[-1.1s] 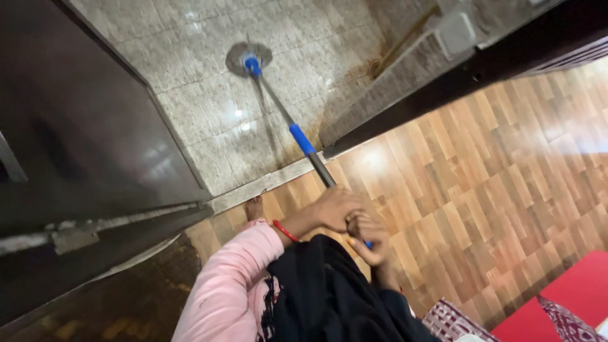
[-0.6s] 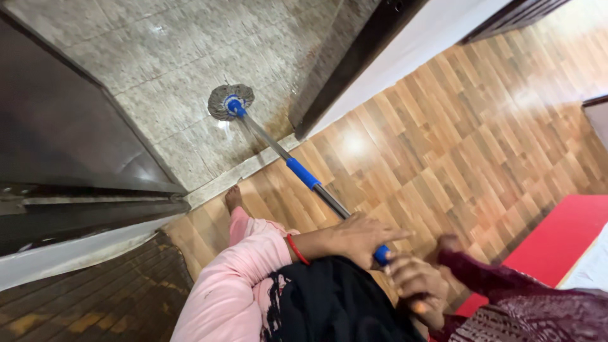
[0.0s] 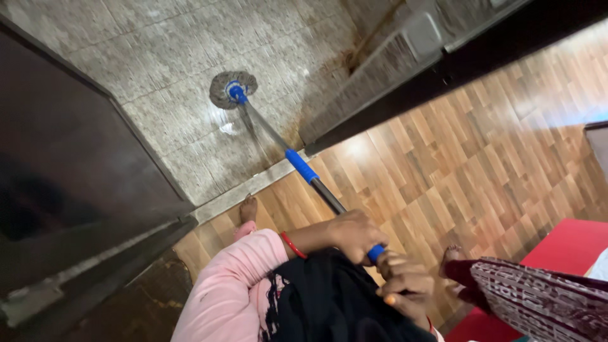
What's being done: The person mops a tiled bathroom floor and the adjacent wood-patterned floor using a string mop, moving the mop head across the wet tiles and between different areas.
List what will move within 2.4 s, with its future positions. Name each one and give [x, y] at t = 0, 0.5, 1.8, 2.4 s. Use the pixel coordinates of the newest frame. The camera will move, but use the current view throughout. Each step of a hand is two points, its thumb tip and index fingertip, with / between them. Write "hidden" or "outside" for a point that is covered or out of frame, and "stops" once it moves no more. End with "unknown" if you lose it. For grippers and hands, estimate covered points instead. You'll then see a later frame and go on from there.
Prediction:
string mop with blue and metal handle: [302, 166] [263, 89] [302, 172] [262, 92]
left hand: [371, 262]/[375, 250] [309, 170]/[308, 163] [371, 267]/[372, 255] [314, 173]/[315, 169]
right hand: [389, 302]/[383, 292] [300, 185]/[305, 187] [389, 314]/[384, 305] [306, 183]/[312, 185]

